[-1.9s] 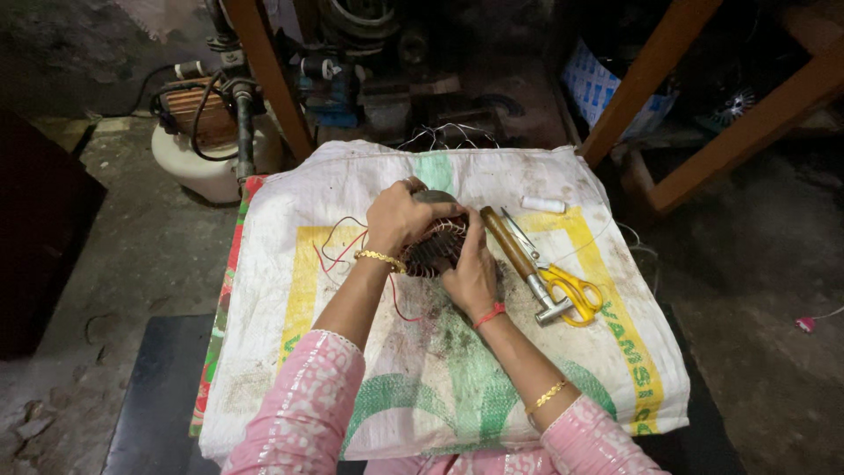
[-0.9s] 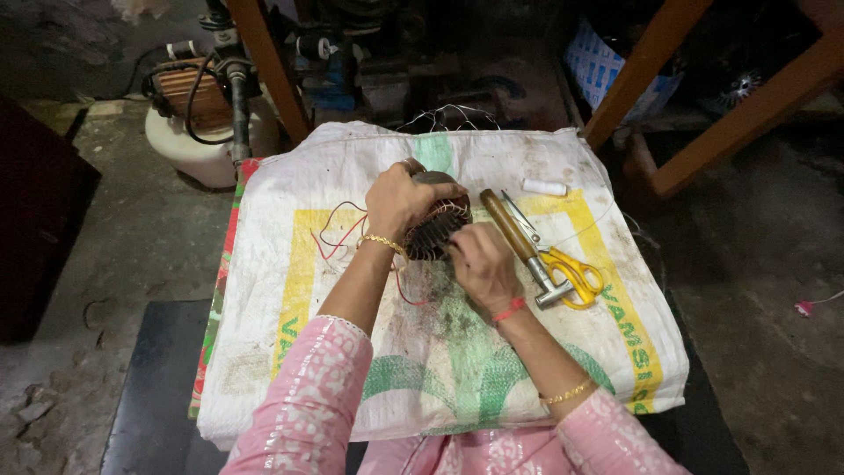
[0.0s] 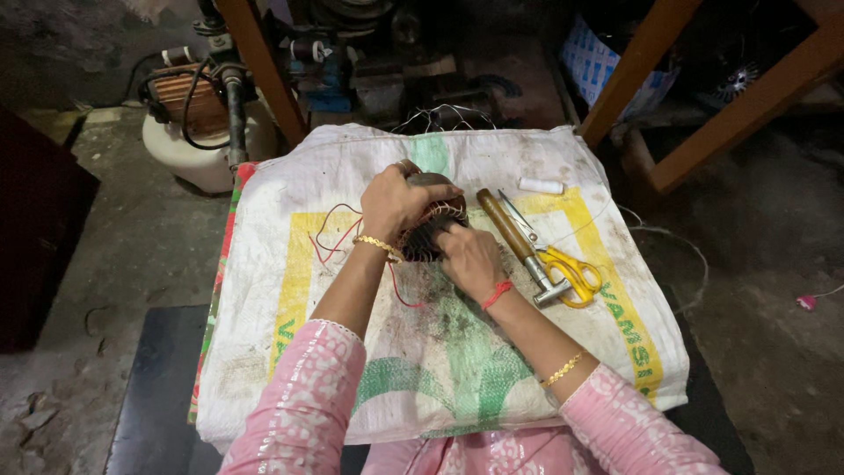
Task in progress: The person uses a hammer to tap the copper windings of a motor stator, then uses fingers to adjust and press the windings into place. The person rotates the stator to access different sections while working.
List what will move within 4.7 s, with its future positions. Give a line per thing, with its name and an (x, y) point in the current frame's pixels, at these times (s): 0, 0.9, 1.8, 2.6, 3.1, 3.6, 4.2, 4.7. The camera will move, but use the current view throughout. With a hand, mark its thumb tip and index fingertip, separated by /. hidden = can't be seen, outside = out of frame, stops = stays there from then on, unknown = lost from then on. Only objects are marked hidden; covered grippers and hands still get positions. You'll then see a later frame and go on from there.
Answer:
left hand: (458, 194)/(416, 183) (459, 194)/(415, 186) (450, 214)/(422, 181) (447, 213)/(424, 178) (441, 201)/(413, 177) (444, 206)/(414, 181) (421, 172)/(425, 167) (417, 177)/(426, 170)
right hand: (448, 256)/(444, 248) (452, 247)/(445, 246) (473, 263)/(473, 258) (493, 257)/(490, 244) (498, 258)/(492, 239) (490, 260)/(487, 245) (464, 259)/(488, 234) (414, 252)/(453, 210)

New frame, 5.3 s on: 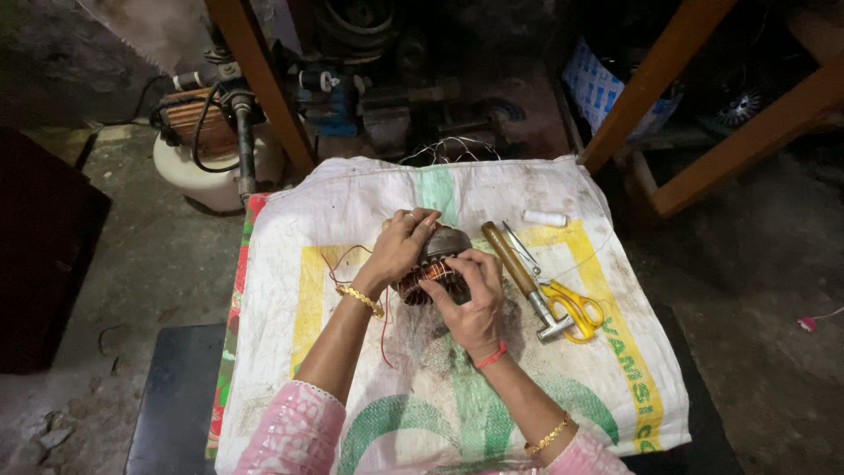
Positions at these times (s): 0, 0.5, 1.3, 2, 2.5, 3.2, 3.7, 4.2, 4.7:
left hand: (429, 222)/(436, 213) (429, 224)/(435, 215) (428, 222)/(434, 214) (428, 223)/(434, 214) (428, 223)/(433, 214) (435, 224)/(439, 219) (449, 243)/(438, 217) (436, 214)/(423, 220) (435, 212)/(427, 225)
right hand: (424, 284)/(449, 260) (436, 284)/(468, 259) (436, 281)/(454, 264) (445, 282)/(455, 262) (440, 286)/(455, 261) (444, 281)/(450, 265) (471, 280)/(462, 237) (460, 262)/(453, 229) (433, 271)/(451, 241)

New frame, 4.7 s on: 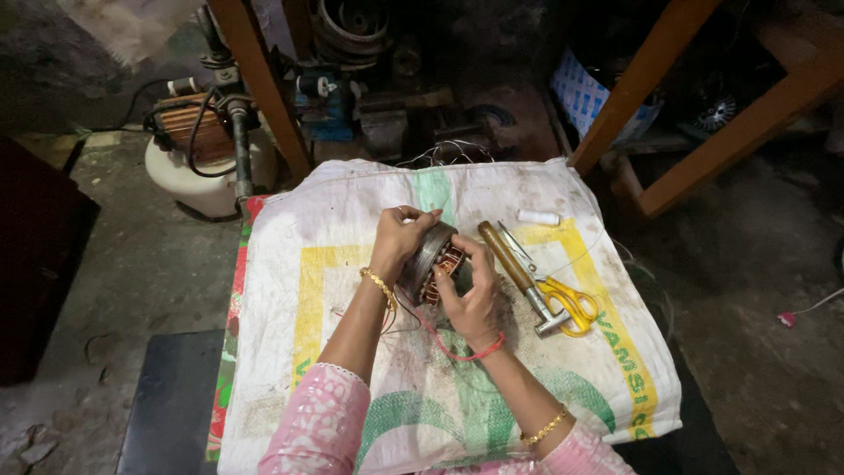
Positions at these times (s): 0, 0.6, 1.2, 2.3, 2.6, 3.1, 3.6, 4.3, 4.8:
right hand: (438, 268)/(455, 239) (444, 265)/(459, 243) (449, 256)/(469, 236) (455, 251)/(476, 232) (454, 249)/(475, 232) (447, 253)/(470, 233) (451, 254)/(467, 233) (438, 279)/(457, 255) (440, 276)/(454, 236)

